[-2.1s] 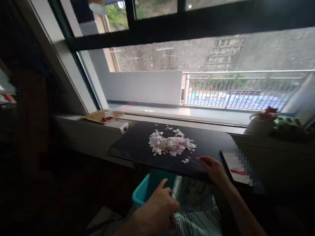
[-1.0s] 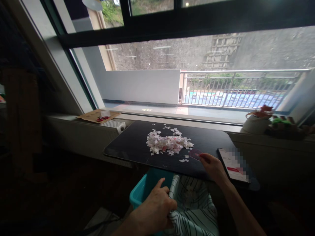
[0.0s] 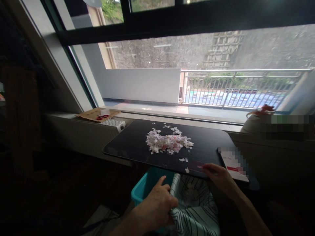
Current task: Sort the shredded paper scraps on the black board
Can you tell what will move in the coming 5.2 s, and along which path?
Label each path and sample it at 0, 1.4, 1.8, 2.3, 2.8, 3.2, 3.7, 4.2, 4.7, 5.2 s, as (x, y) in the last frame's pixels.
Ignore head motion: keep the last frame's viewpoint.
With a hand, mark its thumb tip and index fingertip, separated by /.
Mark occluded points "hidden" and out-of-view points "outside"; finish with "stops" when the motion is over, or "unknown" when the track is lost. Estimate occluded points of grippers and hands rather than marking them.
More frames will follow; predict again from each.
transparent pink plastic ruler: (196, 167) (184, 171) (180, 171) (200, 170) (195, 167) (193, 167) (192, 166) (192, 163) (188, 164) (189, 168)
teal plastic bin: (149, 187) (139, 187) (137, 188) (145, 188) (146, 187) (145, 187) (144, 187) (143, 187) stops
bin with striped cloth lining: (195, 203) (184, 200) (182, 200) (190, 203) (192, 203) (190, 201) (189, 202) (188, 201) stops
left hand: (174, 224)/(170, 215) (167, 214)/(162, 210) (165, 215)/(159, 210) (171, 224)/(166, 216) (173, 220)/(168, 214) (171, 219)/(166, 212) (172, 220)/(166, 212) (170, 218)/(165, 212) stops
right hand: (204, 168)/(201, 167) (188, 172)/(184, 172) (185, 172)/(180, 174) (206, 174)/(203, 172) (203, 171)/(200, 171) (200, 169)/(197, 170) (198, 169)/(195, 169) (199, 167)/(197, 166) (194, 165)/(192, 165) (195, 171)/(192, 171)

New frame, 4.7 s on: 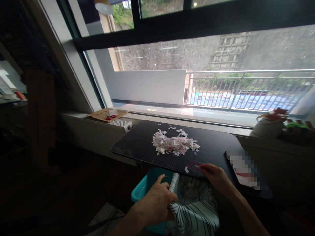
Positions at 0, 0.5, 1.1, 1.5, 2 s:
transparent pink plastic ruler: (194, 166) (195, 171) (194, 169) (193, 170) (178, 155)
teal plastic bin: (148, 186) (148, 185) (148, 186) (146, 186) (129, 187)
bin with striped cloth lining: (193, 203) (193, 202) (192, 202) (191, 202) (173, 186)
left hand: (176, 218)/(169, 213) (175, 217)/(169, 212) (175, 217)/(169, 211) (174, 215)/(168, 210) (152, 205)/(151, 206)
right hand: (201, 168)/(198, 167) (202, 174)/(199, 173) (201, 172)/(198, 172) (200, 174)/(197, 174) (183, 159)/(183, 155)

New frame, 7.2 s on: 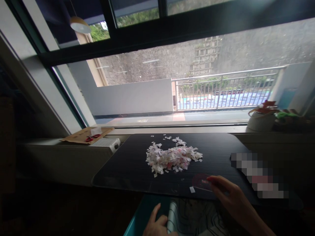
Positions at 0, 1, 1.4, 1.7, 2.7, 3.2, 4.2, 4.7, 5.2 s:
transparent pink plastic ruler: (201, 182) (194, 177) (190, 181) (188, 181) (185, 168) (183, 171) (183, 174) (185, 171) (182, 175)
teal plastic bin: (146, 216) (162, 219) (161, 219) (160, 219) (154, 219) (152, 220) (150, 224) stops
bin with striped cloth lining: (197, 220) (212, 220) (209, 221) (208, 220) (199, 216) (198, 217) (195, 212) stops
left hand: outside (188, 235)/outside (190, 235)/outside (191, 235)/outside (179, 234)/outside (176, 232)/outside outside outside outside
right hand: (211, 185)/(206, 181) (203, 180)/(198, 177) (199, 181)/(194, 180) (198, 183)/(193, 182) (193, 174)/(189, 170) (192, 176)/(187, 173) (191, 178)/(187, 174) (194, 176)/(190, 172) (189, 180)/(185, 177)

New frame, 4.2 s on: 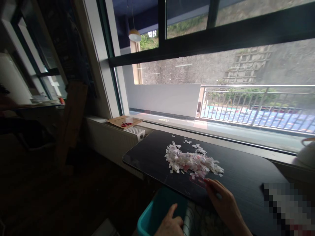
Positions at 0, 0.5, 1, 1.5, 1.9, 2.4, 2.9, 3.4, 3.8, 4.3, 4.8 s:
transparent pink plastic ruler: (199, 179) (201, 177) (198, 180) (189, 192) (201, 177) (199, 179) (195, 185) (192, 188) (197, 183) (201, 179) (202, 178)
right hand: (207, 186)/(203, 181) (210, 185)/(206, 180) (204, 187)/(200, 183) (200, 194)/(195, 193) (210, 185)/(207, 180) (208, 186)/(204, 182) (206, 188)/(201, 184) (203, 190)/(198, 188) (206, 188)/(202, 184) (210, 185)/(206, 180) (212, 186)/(208, 180)

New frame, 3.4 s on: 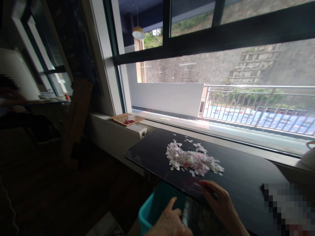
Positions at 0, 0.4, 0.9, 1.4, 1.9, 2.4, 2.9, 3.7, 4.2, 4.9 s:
transparent pink plastic ruler: (191, 185) (196, 180) (200, 177) (202, 176) (199, 175) (201, 179) (201, 179) (202, 190) (202, 185) (203, 180)
teal plastic bin: (158, 205) (157, 205) (155, 204) (153, 204) (153, 203) (153, 204) (151, 204) (146, 202) stops
bin with striped cloth lining: (203, 219) (202, 219) (201, 218) (200, 218) (200, 219) (200, 219) (199, 219) (196, 218) stops
left hand: outside outside outside outside outside outside outside outside/(171, 235) outside outside
right hand: (202, 187)/(197, 185) (205, 185)/(201, 181) (209, 183)/(205, 178) (211, 183)/(207, 178) (208, 182)/(205, 177) (210, 184)/(206, 179) (211, 185)/(207, 180) (213, 189)/(208, 187) (213, 186)/(208, 183) (213, 184)/(210, 180)

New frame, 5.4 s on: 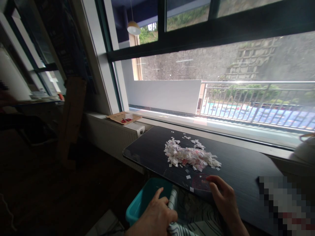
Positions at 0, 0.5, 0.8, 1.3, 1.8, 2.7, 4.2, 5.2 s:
transparent pink plastic ruler: (200, 182) (197, 176) (201, 178) (201, 186) (203, 184) (201, 183) (185, 180) (192, 169)
teal plastic bin: (145, 201) (145, 201) (144, 199) (144, 198) (144, 199) (144, 197) (160, 199) (156, 199)
bin with striped cloth lining: (194, 214) (195, 214) (193, 213) (193, 213) (193, 213) (194, 213) (203, 215) (198, 213)
left hand: outside/(169, 233) outside/(168, 233) outside/(167, 231) outside/(166, 231) outside/(166, 230) (169, 233)/(168, 230) (184, 234)/(183, 234) (181, 230)/(180, 232)
right hand: (211, 183)/(206, 181) (206, 180)/(202, 177) (211, 180)/(208, 178) (212, 182)/(208, 183) (213, 182)/(209, 183) (211, 183)/(206, 182) (194, 182)/(189, 180) (200, 175)/(197, 173)

